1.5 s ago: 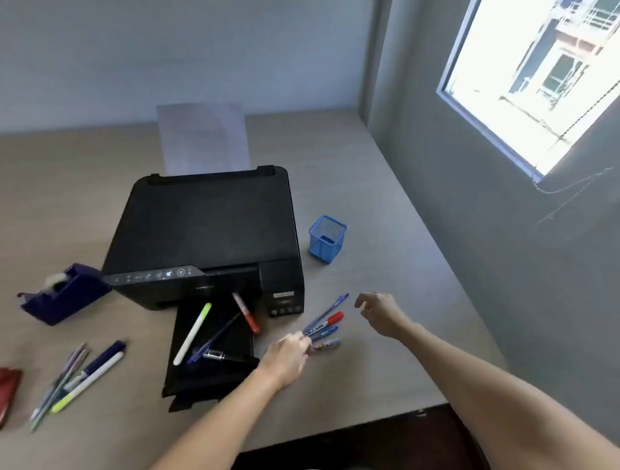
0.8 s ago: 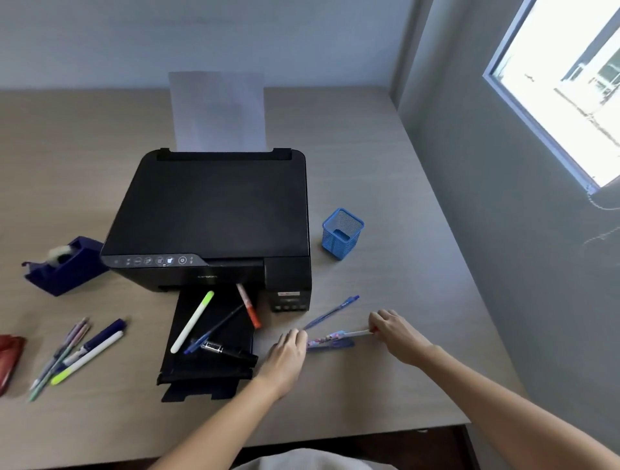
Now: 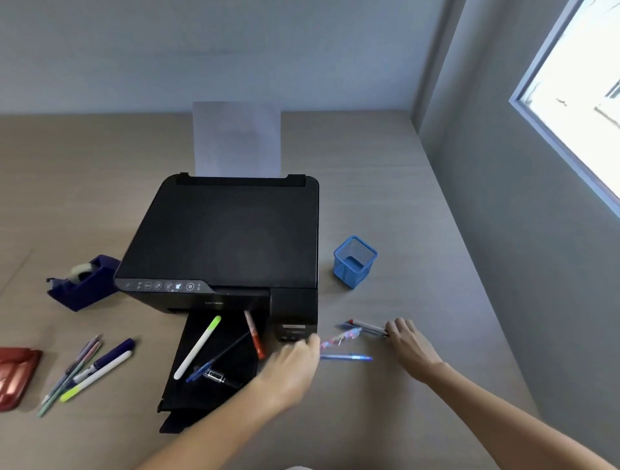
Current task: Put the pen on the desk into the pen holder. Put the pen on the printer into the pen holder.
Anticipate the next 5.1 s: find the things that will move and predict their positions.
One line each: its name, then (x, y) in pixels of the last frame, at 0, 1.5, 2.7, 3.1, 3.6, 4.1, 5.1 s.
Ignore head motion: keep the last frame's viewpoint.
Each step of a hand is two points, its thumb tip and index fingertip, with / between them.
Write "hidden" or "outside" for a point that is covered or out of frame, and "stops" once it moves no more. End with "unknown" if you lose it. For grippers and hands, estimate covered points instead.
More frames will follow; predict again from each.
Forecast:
red-capped marker: (367, 328) (344, 254) (344, 254) (344, 254) (344, 254) (344, 254) hidden
white-green highlighter and blue pen: (202, 350) (202, 350) (196, 339) (167, 337) (302, 248) (317, 250) (341, 254)
orange-red marker: (255, 334) (255, 334) (236, 355) (227, 380) (373, 326) (370, 241) (363, 240)
black marker: (225, 381) (225, 381) (225, 381) (225, 384) (369, 330) (372, 253) (367, 249)
left hand: (304, 354)/(312, 348) (190, 344)/(189, 353) (181, 350)/(177, 357) (156, 351)/(141, 358) (290, 245)/(290, 259) (339, 257)/(338, 246) (232, 202)/(235, 196)
right hand: (401, 348)/(393, 340) (312, 362)/(313, 365) (248, 379)/(253, 376) (249, 394)/(254, 383) (389, 352)/(395, 361) (397, 251)/(395, 238) (313, 176)/(310, 178)

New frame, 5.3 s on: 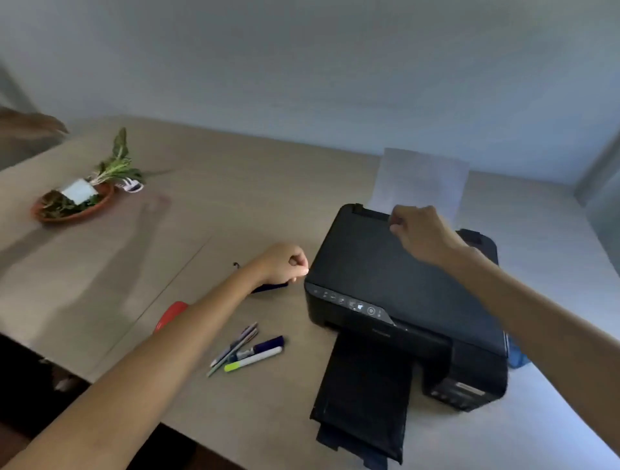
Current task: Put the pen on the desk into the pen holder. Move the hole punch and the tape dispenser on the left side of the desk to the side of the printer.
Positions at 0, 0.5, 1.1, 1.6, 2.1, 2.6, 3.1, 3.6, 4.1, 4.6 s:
bunch of thin pastel pens: (233, 349) (229, 344) (240, 324) (216, 316) (306, 212) (519, 253) (523, 302) (515, 314) stops
thick blue marker: (261, 348) (261, 348) (261, 348) (268, 340) (394, 212) (610, 311) (563, 328) (537, 331) stops
white highlighter with green cap: (254, 360) (234, 357) (282, 380) (262, 359) (392, 346) (592, 325) (562, 330) (540, 338) hidden hidden
left hand: (303, 271)/(301, 276) (221, 338)/(224, 338) (228, 338)/(230, 334) (212, 323)/(214, 326) (313, 218)/(322, 219) (528, 267)/(531, 260) (535, 304)/(538, 301) (541, 279)/(540, 298) (431, 218)/(435, 223) (190, 286)/(190, 287)
right hand: (396, 223)/(394, 227) (259, 347)/(258, 350) (289, 352)/(283, 353) (259, 338)/(265, 337) (388, 215)/(392, 225) (619, 290)/(614, 291) (560, 311)/(559, 314) (567, 307)/(570, 308) (484, 213)/(475, 217) (257, 250)/(259, 247)

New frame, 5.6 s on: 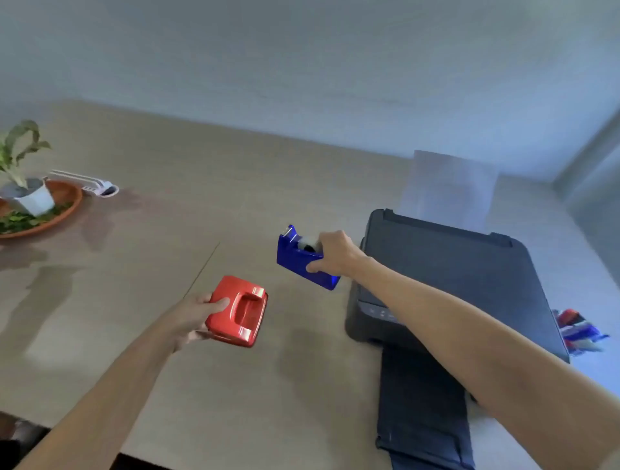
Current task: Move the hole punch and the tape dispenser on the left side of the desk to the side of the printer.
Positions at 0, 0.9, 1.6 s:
red hole punch: (236, 310) outside (565, 371)
blue tape dispenser: (307, 259) outside (597, 352)
left hand: (229, 302)/(233, 300) outside (560, 358)/(562, 362)
right hand: (310, 270)/(322, 258) outside (614, 360)/outside

